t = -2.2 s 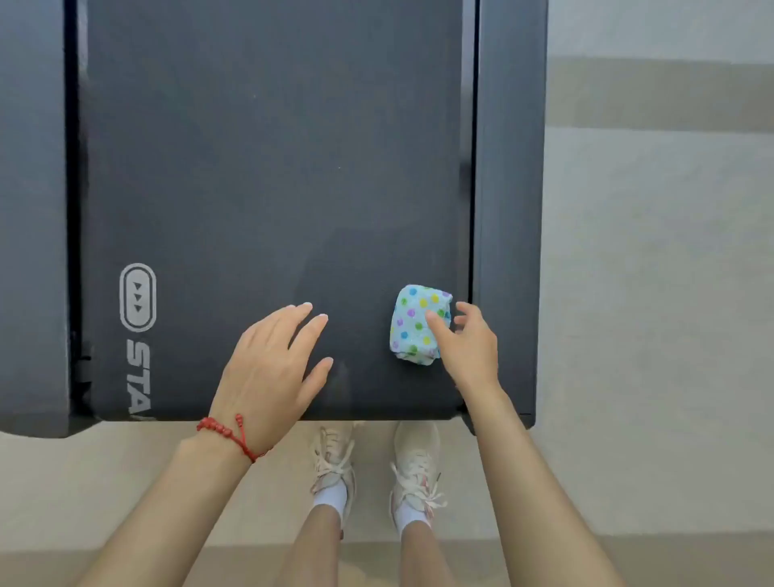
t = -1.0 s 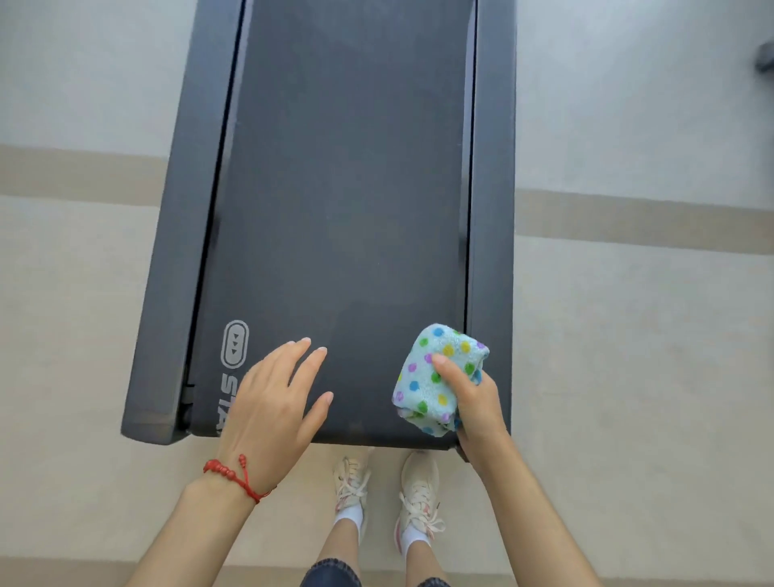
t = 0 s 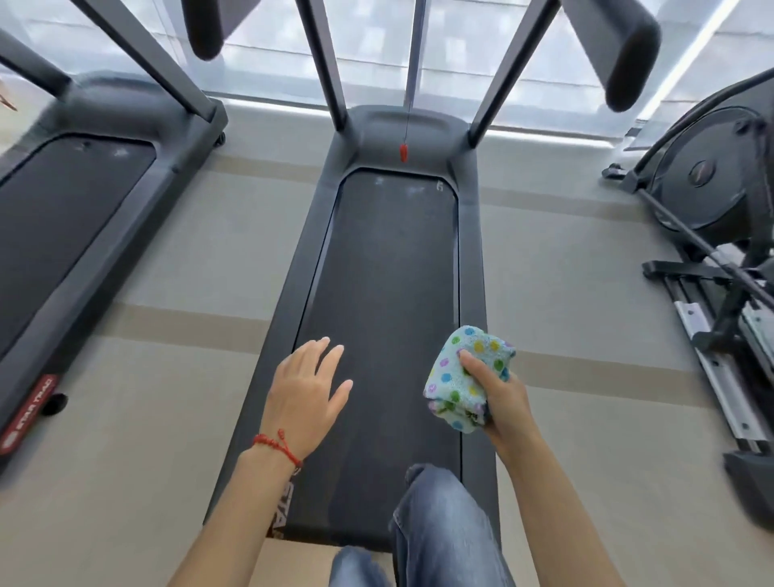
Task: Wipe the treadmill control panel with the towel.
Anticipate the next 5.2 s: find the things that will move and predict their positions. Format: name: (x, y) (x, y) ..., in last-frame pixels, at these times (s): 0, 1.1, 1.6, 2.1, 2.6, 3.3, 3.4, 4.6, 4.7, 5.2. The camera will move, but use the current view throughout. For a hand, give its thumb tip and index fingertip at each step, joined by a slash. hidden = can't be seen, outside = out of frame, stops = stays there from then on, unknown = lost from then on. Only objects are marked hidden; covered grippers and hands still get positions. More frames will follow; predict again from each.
polka-dot towel: (467, 378) (497, 55) outside outside outside outside outside outside outside outside
left hand: (346, 378)/(332, 358) (399, 75)/(383, 79) outside outside outside outside outside outside stops
right hand: (456, 356)/(454, 356) (488, 53)/(482, 66) outside outside outside outside outside outside outside outside

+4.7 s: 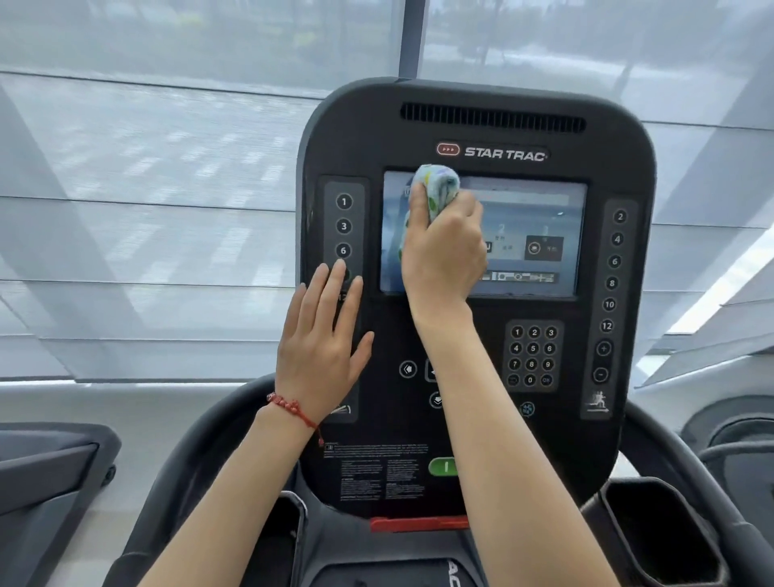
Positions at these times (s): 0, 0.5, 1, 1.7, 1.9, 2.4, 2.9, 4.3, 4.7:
polka-dot towel: (429, 203) (432, 209) (580, 219) (409, 243) (476, 246) (587, 244) (554, 240) (366, 176) (319, 258)
left hand: (364, 319)/(351, 274) (364, 321)/(351, 275) (365, 319)/(350, 274) (363, 322)/(350, 276) (363, 323)/(352, 275) (363, 321)/(350, 275) (364, 323)/(351, 275) (331, 369)/(318, 321) (330, 387)/(315, 339)
right hand: (421, 179)/(448, 201) (432, 174)/(456, 198) (602, 182)/(606, 212) (405, 217)/(426, 250) (478, 219)/(494, 253) (607, 211)/(607, 242) (561, 211)/(568, 241) (359, 129)/(382, 163) (306, 238)/(343, 253)

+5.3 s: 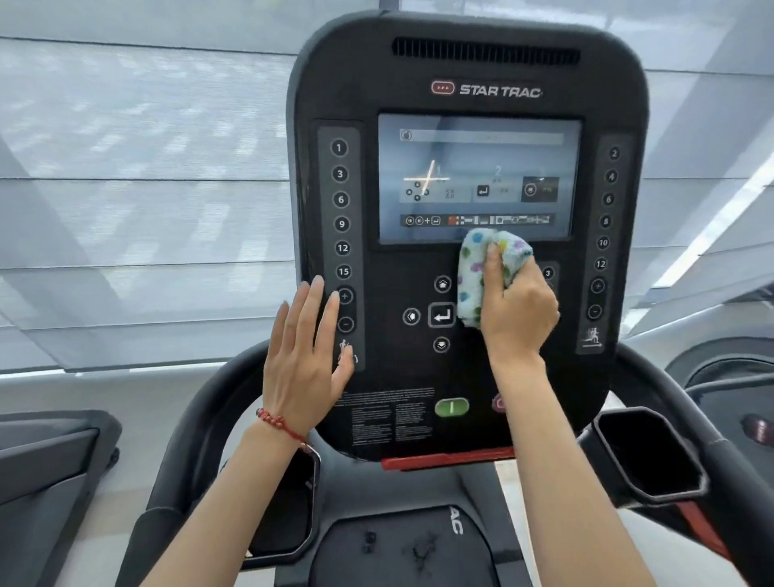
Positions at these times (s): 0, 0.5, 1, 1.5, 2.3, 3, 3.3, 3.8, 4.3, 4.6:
polka-dot towel: (489, 274) (364, 316) (477, 316) (424, 350) (423, 378) (540, 359) (505, 335) (542, 303) (621, 278) (614, 258)
left hand: (341, 336)/(331, 291) (341, 338)/(329, 291) (339, 341)/(330, 295) (332, 348)/(327, 303) (350, 374)/(345, 331) (410, 369)/(405, 325) (412, 367)/(405, 325) (442, 353)/(435, 310) (455, 336)/(449, 294) (459, 332)/(453, 291)
right hand: (493, 243)/(504, 269) (363, 299)/(390, 311) (482, 295)/(489, 320) (438, 326)/(448, 353) (435, 353)/(448, 375) (550, 335)/(547, 358) (512, 312)/(526, 342) (542, 278)/(550, 308) (635, 251)/(629, 283) (624, 229)/(624, 260)

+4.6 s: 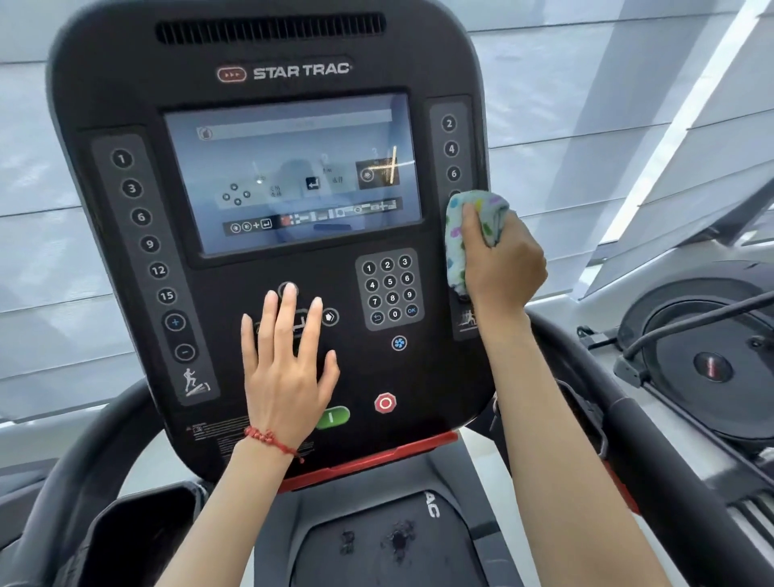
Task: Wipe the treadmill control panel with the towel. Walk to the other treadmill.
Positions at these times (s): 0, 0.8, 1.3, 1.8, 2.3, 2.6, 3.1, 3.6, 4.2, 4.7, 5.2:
polka-dot towel: (472, 236) (463, 244) (472, 348) (535, 443) outside outside hidden hidden hidden hidden hidden
left hand: (323, 339)/(310, 296) (325, 338)/(312, 296) (324, 352)/(310, 307) (377, 416)/(369, 364) (508, 557)/(515, 486) outside unknown
right hand: (471, 204)/(485, 236) (458, 217)/(473, 247) (472, 318)/(479, 327) (544, 405)/(538, 416) outside outside unknown

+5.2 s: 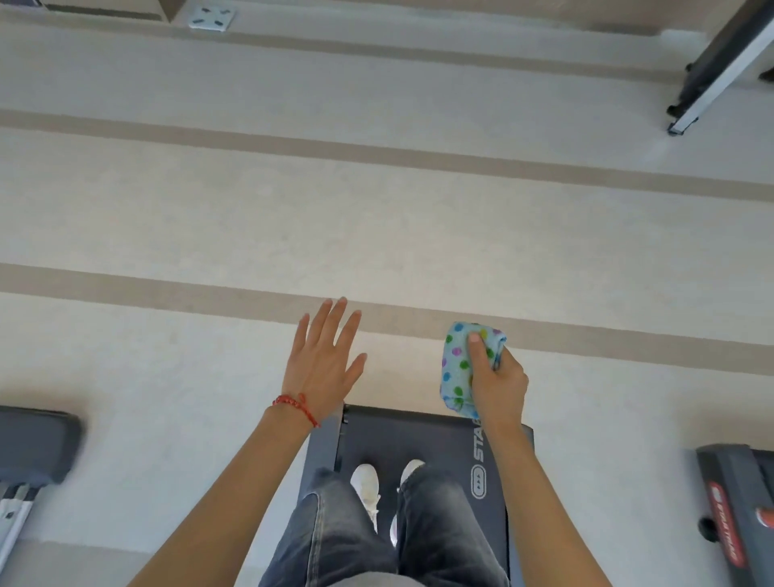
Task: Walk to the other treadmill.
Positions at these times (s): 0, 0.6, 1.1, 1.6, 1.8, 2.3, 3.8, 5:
polka-dot towel: (470, 368) (530, 243) (507, 208) (540, 185) (578, 184) (664, 194) outside outside
left hand: (360, 349)/(349, 317) (438, 230)/(425, 211) (448, 186)/(441, 175) (493, 154)/(488, 148) (534, 150)/(528, 144) (633, 148)/(632, 146) outside outside
right hand: (477, 335)/(483, 371) (534, 218)/(538, 243) (515, 190)/(509, 207) (551, 168)/(542, 186) (590, 168)/(579, 185) (684, 181)/(665, 196) outside outside

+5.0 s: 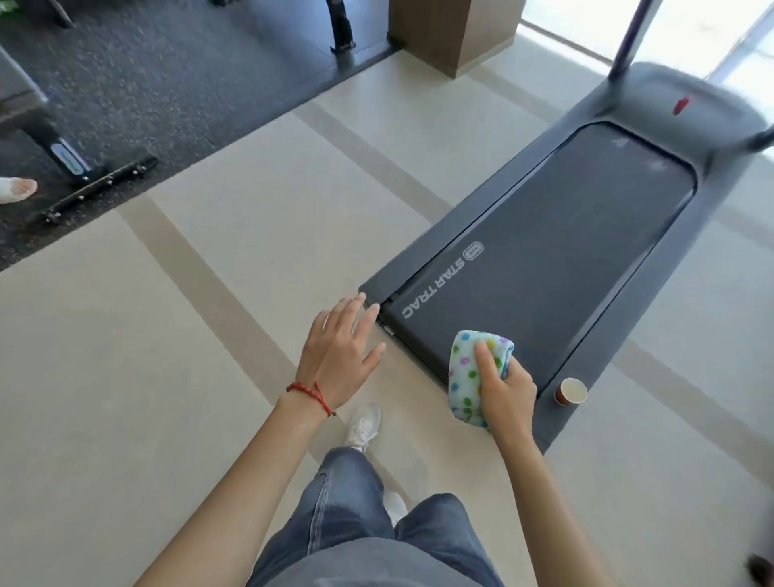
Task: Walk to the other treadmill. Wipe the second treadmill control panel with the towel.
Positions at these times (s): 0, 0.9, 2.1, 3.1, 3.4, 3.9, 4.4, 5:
polka-dot towel: (478, 375) (590, 277) (764, 91) outside outside outside outside outside
left hand: (378, 339)/(367, 313) (505, 221)/(500, 207) (676, 62)/(668, 56) outside outside outside outside outside
right hand: (481, 341)/(476, 366) (611, 252)/(593, 267) outside/(772, 85) outside outside outside outside outside

